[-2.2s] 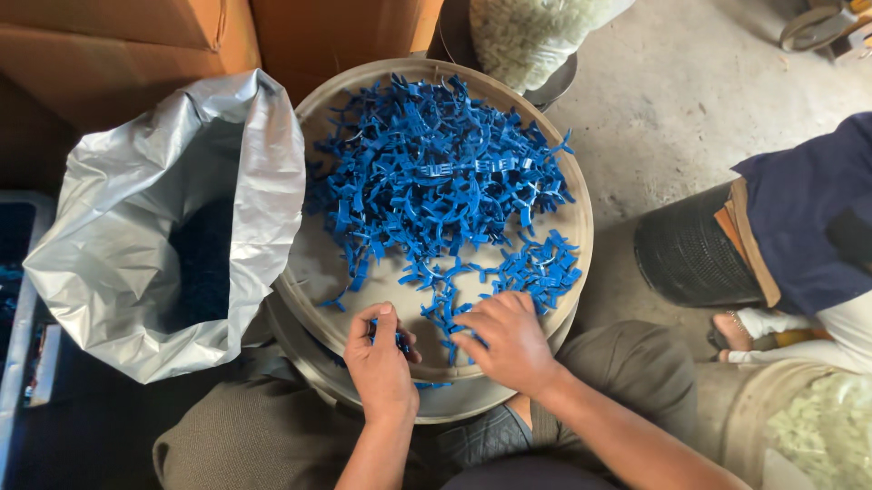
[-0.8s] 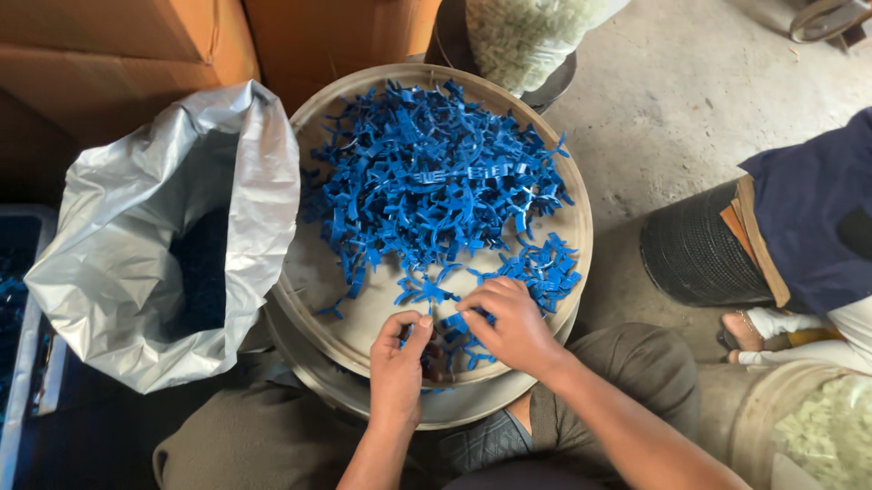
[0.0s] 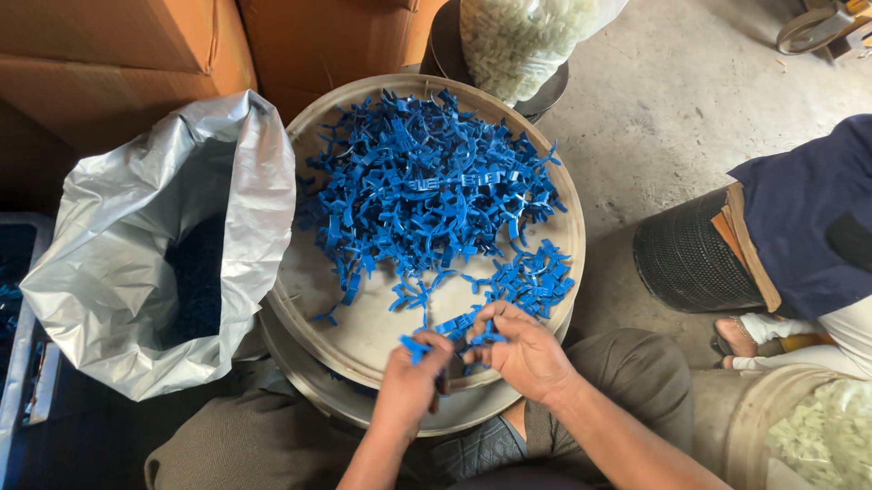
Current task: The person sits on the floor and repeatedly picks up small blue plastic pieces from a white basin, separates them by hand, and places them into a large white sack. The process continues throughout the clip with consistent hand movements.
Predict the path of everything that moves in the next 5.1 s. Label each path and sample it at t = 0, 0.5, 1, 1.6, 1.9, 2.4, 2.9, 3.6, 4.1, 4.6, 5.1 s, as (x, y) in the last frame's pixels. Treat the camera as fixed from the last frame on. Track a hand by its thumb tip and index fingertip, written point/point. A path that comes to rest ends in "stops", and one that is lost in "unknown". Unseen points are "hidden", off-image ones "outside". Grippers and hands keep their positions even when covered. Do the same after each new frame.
handful of blue plastic clips: (416, 350) (410, 353) (403, 356) (417, 341) (447, 347) (400, 345) (405, 340) (413, 334) (432, 364) (420, 369) (416, 390)
left hand: (445, 348)/(448, 353) (442, 345)/(444, 349) (402, 323)/(402, 317) (445, 341)/(441, 348) (448, 358)/(448, 345) (424, 329)/(425, 323) (431, 327)/(432, 338) (432, 333)/(424, 343) (460, 354)/(455, 372) (412, 340)/(417, 347) (408, 366)/(417, 360)
right hand: (499, 321)/(483, 317) (496, 305)/(492, 308) (432, 340)/(424, 322) (461, 391)/(451, 385) (484, 351)/(475, 332) (475, 326)/(475, 309) (453, 316)/(450, 308) (463, 363)/(457, 368) (488, 330)/(491, 316) (457, 357)/(446, 328) (336, 357)/(326, 333)

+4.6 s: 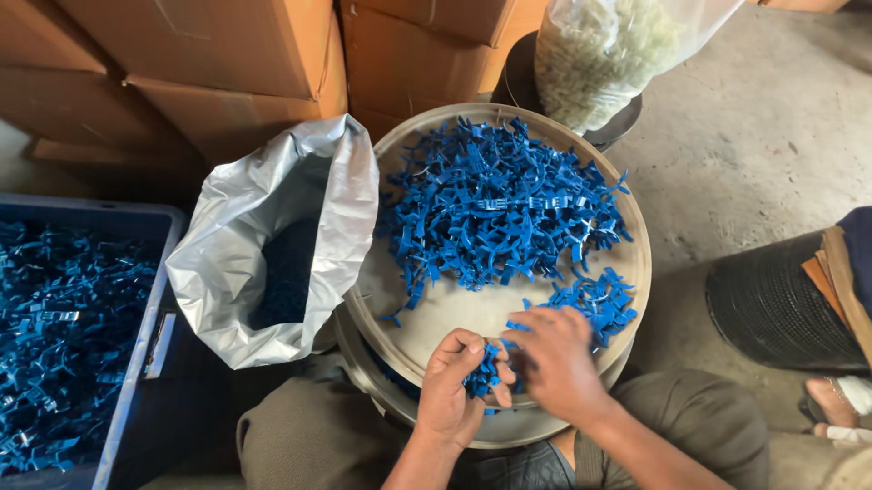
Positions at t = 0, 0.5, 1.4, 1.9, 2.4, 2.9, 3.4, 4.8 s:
handful of blue plastic clips: (482, 372) (478, 389) (251, 284) hidden hidden hidden hidden hidden
large heap of blue plastic clips: (496, 204) (496, 204) (496, 204) (496, 204) (496, 204) (504, 202) (526, 204) (513, 198)
left hand: (477, 343)/(482, 350) (473, 366)/(481, 361) (233, 262)/(238, 263) (347, 273)/(325, 269) (510, 339)/(501, 301) (533, 258)/(557, 220) (521, 227)/(531, 183) (488, 321)/(473, 312)
right hand: (518, 366)/(509, 337) (404, 352)/(398, 329) (525, 361)/(525, 351) (623, 448)/(605, 422) outside (573, 341)/(591, 306) (576, 347)/(587, 312) (551, 288)/(564, 252)

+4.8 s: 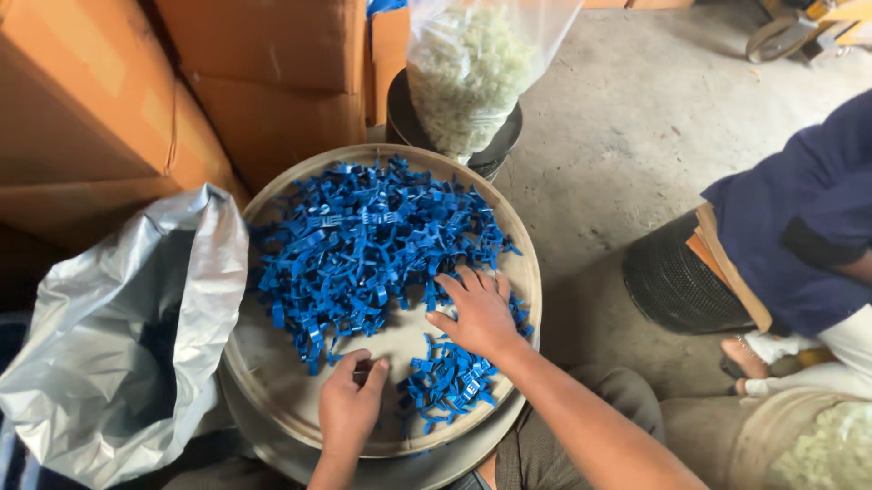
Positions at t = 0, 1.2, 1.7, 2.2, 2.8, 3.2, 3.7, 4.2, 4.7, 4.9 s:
handful of blue plastic clips: hidden (389, 378) (418, 376) (418, 371) (419, 379) (424, 377) (396, 383) (398, 381) (358, 369) (330, 365)
left hand: (384, 363)/(370, 356) (392, 379)/(388, 360) (425, 390)/(422, 378) (420, 385)/(419, 379) (409, 371)/(415, 385) (415, 373)/(418, 381) (420, 377)/(414, 382) (406, 378)/(400, 374) (373, 356)/(374, 347) (348, 349)/(348, 342)
right hand: (435, 316)/(442, 278) (408, 395)/(402, 374) (428, 369)/(424, 366) (434, 364)/(431, 368) (434, 370)/(430, 366) (432, 373)/(429, 372) (431, 381)/(433, 377) (423, 386)/(425, 382) (436, 383)/(434, 379) (395, 347)/(390, 342)

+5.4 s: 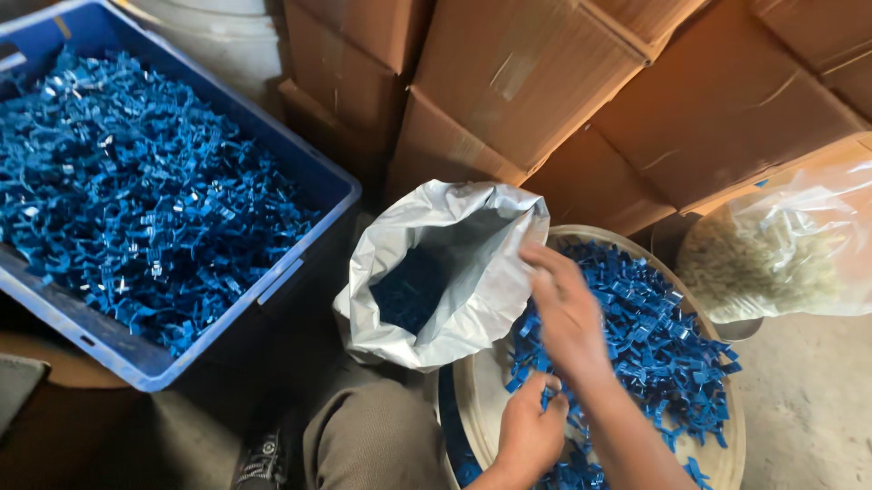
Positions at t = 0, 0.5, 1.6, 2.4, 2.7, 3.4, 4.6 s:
handful of blue plastic clips: (549, 396) (574, 438) (577, 439) (571, 431) (597, 473) (586, 466) (588, 455)
left hand: (561, 399)/(558, 388) (588, 442)/(589, 437) (597, 451)/(587, 466) (593, 448)/(576, 453) outside (587, 445)/(588, 468) (614, 462)/(610, 458)
right hand: (539, 286)/(530, 265) outside/(647, 480) outside/(606, 488) outside/(625, 481) outside/(633, 483) outside/(676, 485) (636, 478)/(647, 455)

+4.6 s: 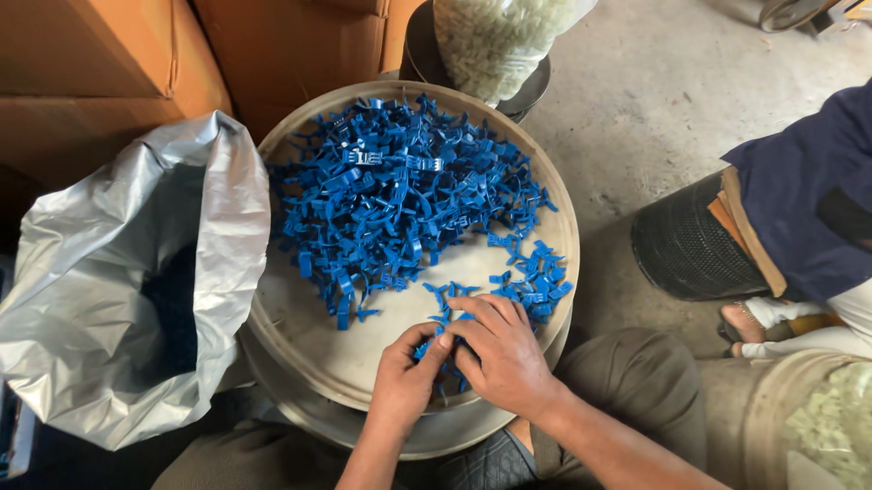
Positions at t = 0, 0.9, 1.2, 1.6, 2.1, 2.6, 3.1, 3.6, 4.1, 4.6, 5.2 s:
handful of blue plastic clips: (425, 348) (443, 351) (442, 368) (414, 353) (398, 348) (381, 343) (438, 342) (431, 351) (386, 357) (390, 368) (384, 359)
thin blue plastic runner: hidden (478, 341) (474, 357) (341, 341) (122, 314) hidden hidden hidden hidden hidden hidden
left hand: (446, 338)/(447, 332) (456, 355)/(455, 370) (462, 364)/(465, 384) (438, 339)/(447, 353) (422, 331)/(428, 323) (396, 325)/(406, 336) (430, 335)/(436, 355) (427, 337)/(429, 353) (390, 334)/(399, 332) (395, 342)/(394, 343) (389, 330)/(384, 329)
right hand: (459, 346)/(455, 321) (470, 353)/(461, 343) (478, 356)/(481, 364) (473, 266)/(458, 270) (103, 279)/(105, 263) (412, 300)/(411, 288) (445, 350)/(458, 352) (450, 367)/(452, 344) (507, 266)/(523, 260) (505, 218)/(529, 178) (531, 217)/(539, 207)

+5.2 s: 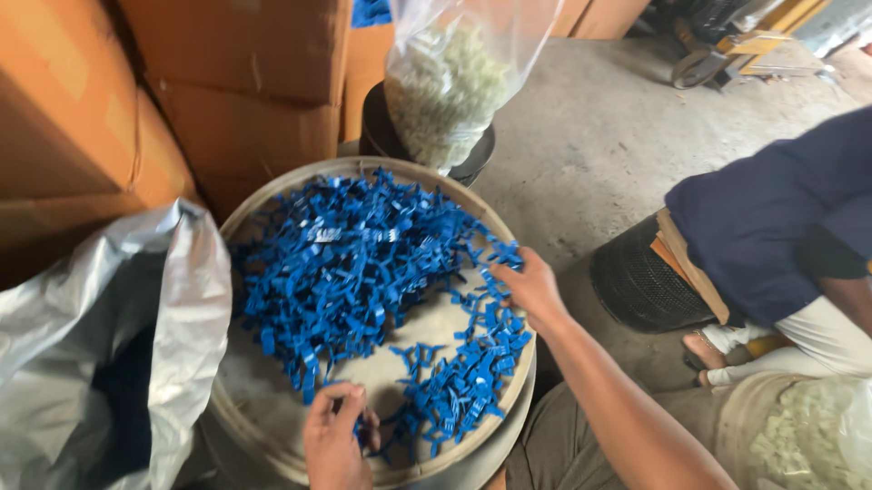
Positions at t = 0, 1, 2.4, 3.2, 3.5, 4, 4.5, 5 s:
handful of blue plastic clips: (357, 423) (302, 414) (352, 391) (352, 393) (353, 395) (351, 408) (397, 416) (387, 422)
left hand: (361, 391)/(356, 391) (333, 398)/(338, 400) (378, 399)/(385, 391) (382, 396)/(386, 392) (376, 391)/(384, 384) (386, 396)/(390, 395) (397, 443)/(390, 408) (394, 426)/(398, 419)
right hand: (492, 266)/(501, 255) (466, 340)/(461, 326) (408, 395)/(402, 383) (399, 403)/(398, 382) (410, 425)/(401, 409) (401, 420)/(402, 395) (420, 427)/(418, 399) (452, 361)/(439, 365)

